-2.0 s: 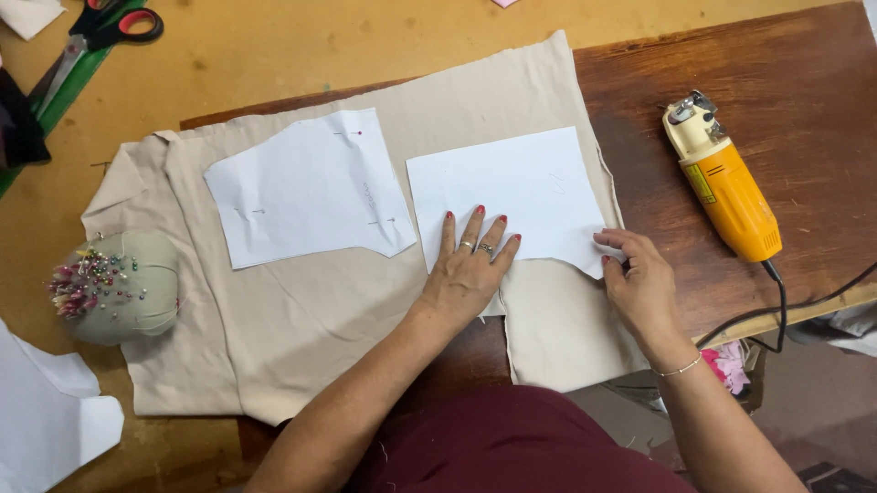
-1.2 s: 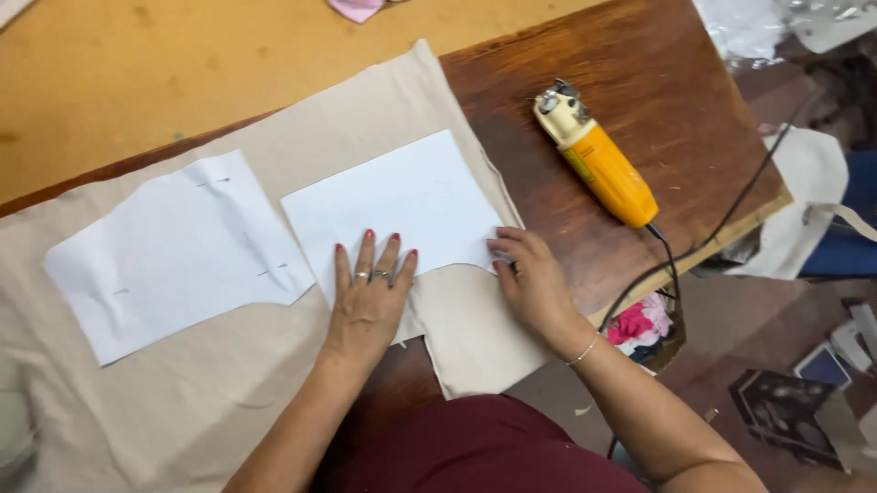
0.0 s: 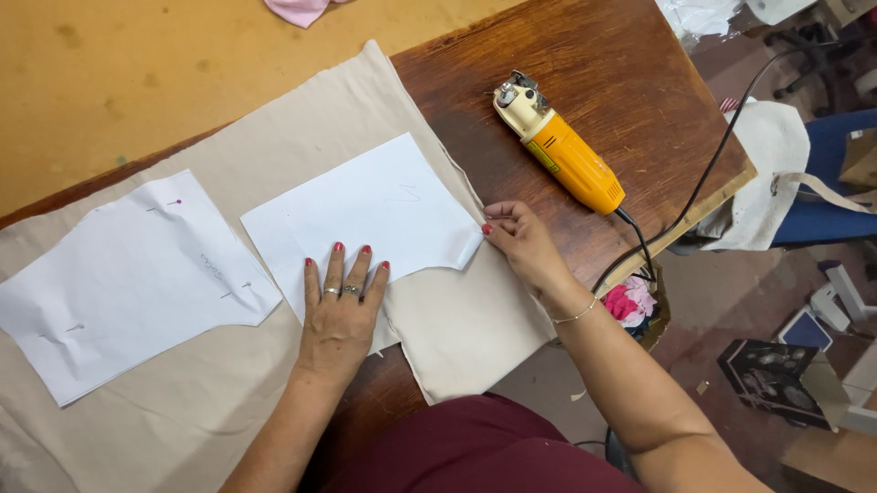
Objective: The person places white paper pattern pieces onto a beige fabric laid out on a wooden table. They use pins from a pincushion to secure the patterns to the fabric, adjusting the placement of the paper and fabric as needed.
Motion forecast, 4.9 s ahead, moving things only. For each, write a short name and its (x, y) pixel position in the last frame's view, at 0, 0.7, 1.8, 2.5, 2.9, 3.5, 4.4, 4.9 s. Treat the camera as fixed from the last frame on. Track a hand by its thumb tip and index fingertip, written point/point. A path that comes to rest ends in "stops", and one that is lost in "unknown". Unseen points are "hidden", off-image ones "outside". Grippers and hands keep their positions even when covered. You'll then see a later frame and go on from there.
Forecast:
white paper pattern with straight edges and one curved cutout: (359, 223) (359, 220) (383, 221) (383, 221) (383, 221) (383, 221) (361, 222) (357, 218)
large beige fabric: (260, 331) (261, 332) (254, 273) (250, 204) (248, 204) (247, 202) (250, 274) (255, 332)
left hand: (362, 297)/(383, 270) (365, 298)/(383, 272) (452, 190)/(473, 174) (443, 143)/(448, 148) (441, 146)/(451, 154) (458, 137)/(460, 137) (450, 162)/(429, 117) (405, 290)/(384, 234)
right hand: (486, 231)/(490, 213) (461, 205)/(471, 183) (475, 213)/(484, 188) (485, 211)/(489, 209) (487, 214)/(486, 204) (489, 212)/(491, 197) (494, 213)/(492, 197) (457, 262)/(460, 237)

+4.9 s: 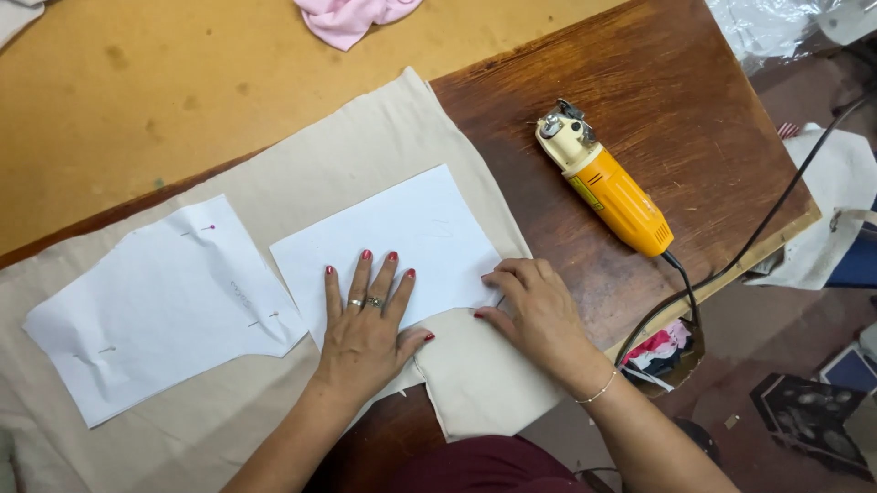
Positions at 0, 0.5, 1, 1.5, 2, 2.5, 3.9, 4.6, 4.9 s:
white paper pattern with straight edges and one curved cutout: (384, 253) (399, 243) (399, 232) (397, 239) (396, 242) (396, 239) (406, 268) stops
left hand: (429, 332)/(411, 273) (430, 312)/(422, 263) (433, 298)/(424, 250) (432, 297)/(423, 247) (428, 288)/(421, 243) (414, 288)/(419, 250) (448, 404)/(454, 332) (475, 343)/(490, 305) (485, 350)/(495, 297)
right hand: (485, 306)/(490, 280) (514, 294)/(505, 290) (514, 279)/(503, 277) (519, 291)/(502, 282) (516, 288)/(502, 280) (516, 287)/(504, 285) (525, 312)/(518, 314) (538, 317)/(535, 292) (544, 338)/(564, 335)

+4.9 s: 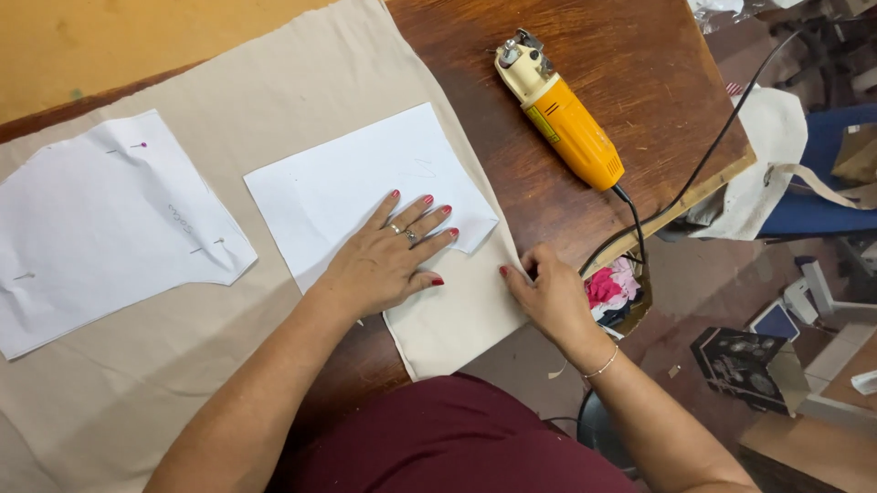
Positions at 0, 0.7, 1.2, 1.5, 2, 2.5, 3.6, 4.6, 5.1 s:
white paper pattern with straight edges and one curved cutout: (367, 196) (356, 211) (350, 212) (351, 207) (369, 194) (377, 196) (371, 211) (357, 196) (357, 196)
left hand: (445, 280)/(455, 230) (458, 315)/(462, 248) (420, 322)/(402, 252) (424, 320)/(407, 251) (423, 315)/(408, 252) (423, 315)/(409, 252) outside (417, 235)/(422, 234) (419, 222)/(416, 232)
right hand: (503, 273)/(522, 271) (489, 243)/(473, 227) (493, 247)/(481, 242) (496, 245)/(484, 239) (500, 252)/(485, 238) (507, 258)/(492, 246) (496, 253)/(486, 233) (489, 252)/(490, 249) (375, 178)/(383, 170)

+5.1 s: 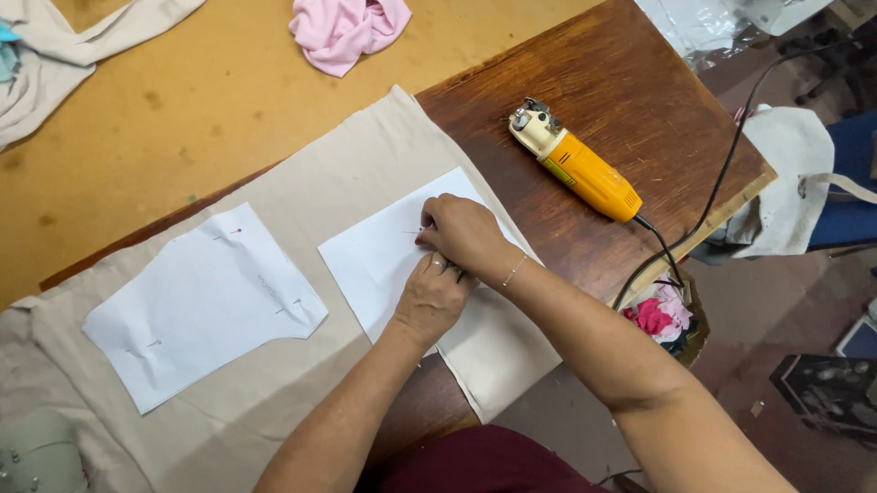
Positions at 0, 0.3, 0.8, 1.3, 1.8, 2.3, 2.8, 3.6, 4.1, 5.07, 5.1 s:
red-headed pin: (421, 231) (433, 221) (518, 285) (529, 278) (522, 275) stops
dark-headed pin: (420, 228) (420, 228) (420, 228) (420, 228) (420, 228) (420, 228) (416, 230) (424, 233) (432, 224) (458, 195) (457, 195)
left hand: (466, 268)/(463, 277) (476, 272)/(476, 263) (490, 298)/(502, 288) (521, 339)/(517, 292) (516, 334)/(514, 286) (513, 336)/(516, 284) (476, 287)/(480, 268) (470, 281)/(471, 282) (464, 272)/(463, 278) (466, 257)/(447, 216) (466, 257)/(447, 216)
right hand: (424, 235)/(430, 228) (436, 225)/(443, 220) (522, 283)/(527, 281) (538, 278)/(537, 278) (530, 275)/(528, 271) (547, 285)/(556, 267) (428, 239)/(423, 226) (428, 236)/(431, 224) (437, 226)/(439, 213) (461, 194)/(466, 193) (461, 194)/(464, 194)

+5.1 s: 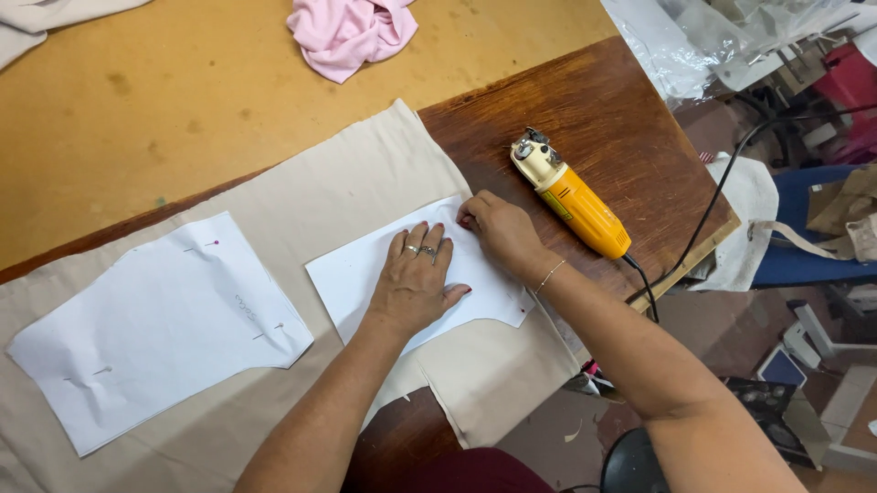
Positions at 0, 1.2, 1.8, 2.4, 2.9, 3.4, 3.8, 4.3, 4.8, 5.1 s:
dark-headed pin: (460, 220) (453, 218) (442, 222) (439, 224) (444, 218) (448, 213) (451, 208) (443, 210) stops
right hand: (462, 219)/(466, 218) (458, 217)/(455, 218) (447, 224)/(444, 222) (440, 226)/(437, 222) (477, 207)/(473, 207) (488, 192)/(481, 190) (464, 205)/(462, 212) (450, 209)/(448, 210) (463, 201)/(449, 189) (457, 221)/(440, 185)

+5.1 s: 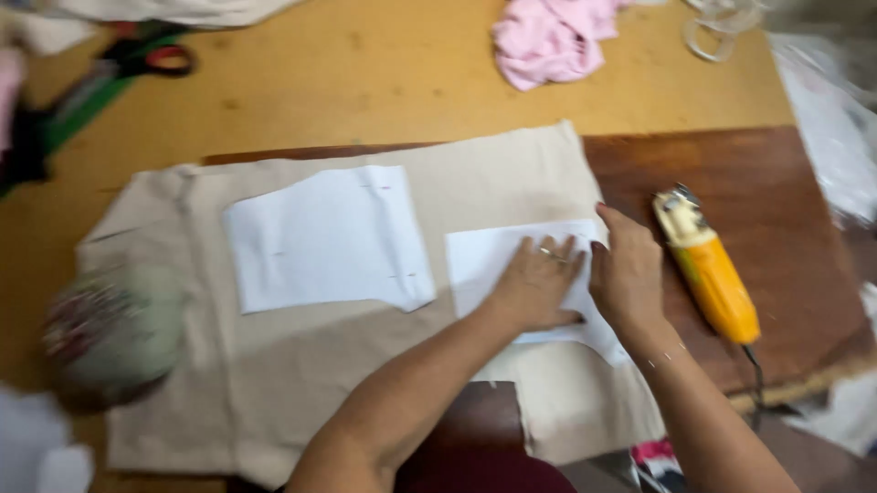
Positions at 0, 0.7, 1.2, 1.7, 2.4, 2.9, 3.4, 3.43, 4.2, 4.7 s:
dark red-headed pin: hidden (109, 342) (328, 344) (498, 290) (492, 286) (484, 289) (481, 291) (481, 292) (486, 286) (488, 283)
left hand: (581, 321)/(574, 260) outside (354, 466)/(352, 443) (483, 331)/(482, 305) (484, 336)/(479, 305) (482, 335)/(479, 307) (482, 336)/(479, 308) (482, 336)/(479, 308) (501, 393)/(492, 303) (447, 356)/(452, 350)
right hand: (593, 245)/(593, 207) (135, 335)/(149, 327) (338, 338)/(337, 323) (507, 294)/(502, 291) (499, 285)/(495, 285) (496, 286)/(490, 285) (489, 289)/(485, 279) (492, 288)/(490, 273) (536, 309)/(553, 264) (603, 312)/(638, 291)

